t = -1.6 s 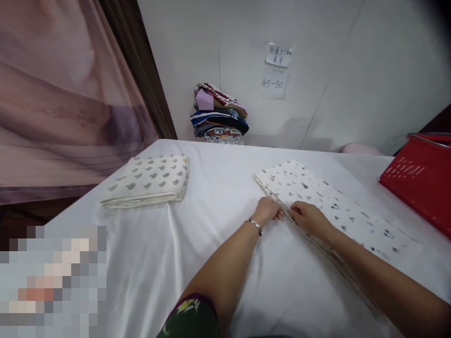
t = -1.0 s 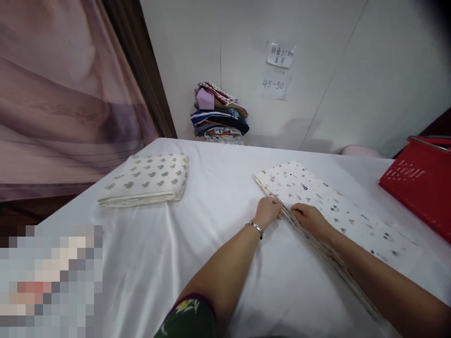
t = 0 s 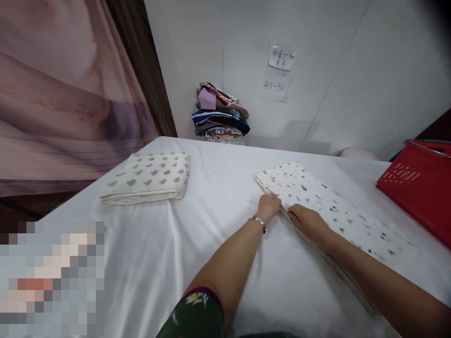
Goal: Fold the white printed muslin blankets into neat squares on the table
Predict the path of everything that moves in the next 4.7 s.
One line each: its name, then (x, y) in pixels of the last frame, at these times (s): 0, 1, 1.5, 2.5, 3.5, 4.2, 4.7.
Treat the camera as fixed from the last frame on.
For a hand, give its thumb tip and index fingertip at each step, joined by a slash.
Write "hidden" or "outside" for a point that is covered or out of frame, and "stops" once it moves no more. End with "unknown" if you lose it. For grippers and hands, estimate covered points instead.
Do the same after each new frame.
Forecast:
white muslin blanket with small mixed prints: (328, 213) (327, 215) (327, 214) (325, 212) (322, 211) (315, 212) (314, 210)
right hand: (291, 213)/(290, 217) (292, 214)/(293, 218) (291, 214)/(292, 218) (284, 206)/(287, 208) (280, 197)/(275, 197) (275, 188)/(273, 192) (271, 190)/(270, 192)

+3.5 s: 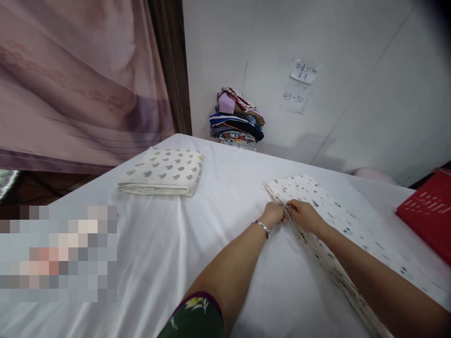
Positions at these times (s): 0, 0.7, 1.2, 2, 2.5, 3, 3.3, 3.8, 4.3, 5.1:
white muslin blanket with small mixed prints: (337, 231) (329, 230) (328, 228) (324, 224) (325, 221) (327, 217) (323, 213) stops
left hand: (284, 212)/(289, 214) (282, 210)/(288, 215) (282, 212)/(288, 214) (284, 212)/(287, 212) (283, 202)/(283, 201) (280, 186)/(279, 189) (268, 180)/(269, 186) (259, 175)/(264, 180) (270, 187)/(268, 188) (264, 184)/(260, 179)
right hand: (291, 208)/(285, 208) (286, 199)/(283, 202) (281, 200)/(280, 202) (281, 200)/(278, 201) (277, 192)/(275, 195) (280, 188)/(276, 186) (275, 190)/(272, 192) (273, 191)/(272, 192) (276, 188)/(273, 189) (273, 188)/(269, 189)

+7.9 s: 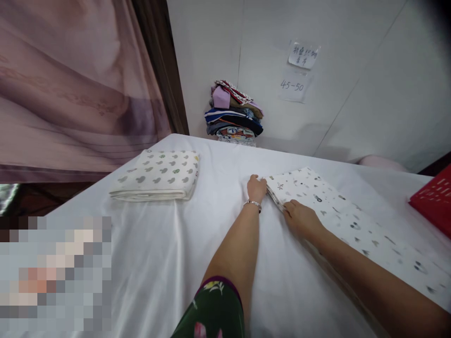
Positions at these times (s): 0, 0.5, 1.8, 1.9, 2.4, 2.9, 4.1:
white muslin blanket with small mixed prints: (345, 225) (344, 224) (343, 226) (343, 225) (344, 228) (327, 247) (309, 239)
left hand: (263, 181)/(258, 176) (263, 181)/(258, 176) (263, 180)/(257, 174) (263, 180)/(257, 174) (260, 182)/(255, 173) (228, 213)/(227, 205) (260, 247)/(262, 251)
right hand: (286, 210)/(287, 213) (285, 211)/(287, 213) (291, 218)/(284, 212) (292, 221)/(283, 210) (298, 229)/(283, 212) (285, 268)/(264, 256) (282, 206)/(280, 194)

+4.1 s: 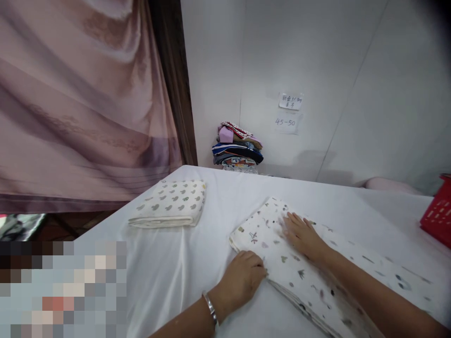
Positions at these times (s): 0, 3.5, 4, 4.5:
white muslin blanket with small mixed prints: (314, 266) (311, 239) (310, 234) (320, 251)
left hand: (264, 275)/(267, 280) (254, 196)/(248, 198) (254, 226)/(244, 215) (251, 247)/(241, 230)

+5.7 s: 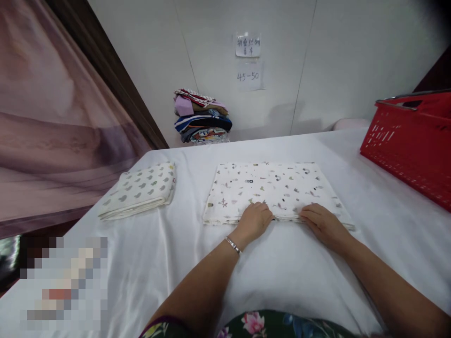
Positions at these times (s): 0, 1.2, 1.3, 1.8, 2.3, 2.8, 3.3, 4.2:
white muslin blanket with small mixed prints: (272, 192) (272, 191) (272, 192) (272, 193) (271, 193) (264, 192) (260, 192) (264, 193)
left hand: (274, 216)/(270, 221) (273, 218)/(274, 218) (273, 218)/(274, 218) (265, 217)/(273, 218) (275, 222)/(274, 223) stops
right hand: (304, 217)/(298, 218) (303, 220)/(296, 216) (303, 219)/(296, 216) (302, 218)/(296, 214) (302, 218)/(302, 222) (305, 222)/(300, 222) (346, 217)/(357, 229) (349, 216)/(353, 222)

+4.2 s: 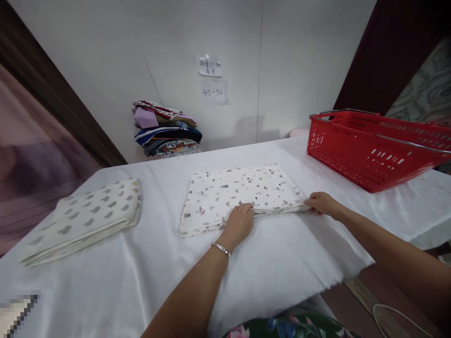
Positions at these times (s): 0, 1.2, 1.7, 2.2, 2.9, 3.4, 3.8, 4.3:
white muslin blanket with small mixed prints: (240, 196) (252, 196) stops
left hand: (250, 218)/(254, 218) (257, 221)/(259, 219) (257, 223)/(259, 220) (255, 221)/(256, 218) (195, 228)/(196, 221) (186, 238)/(188, 241) (190, 237)/(188, 237) (186, 235)/(180, 236)
right hand: (306, 202)/(309, 206) (264, 225)/(257, 216) (264, 225)/(261, 219) unknown

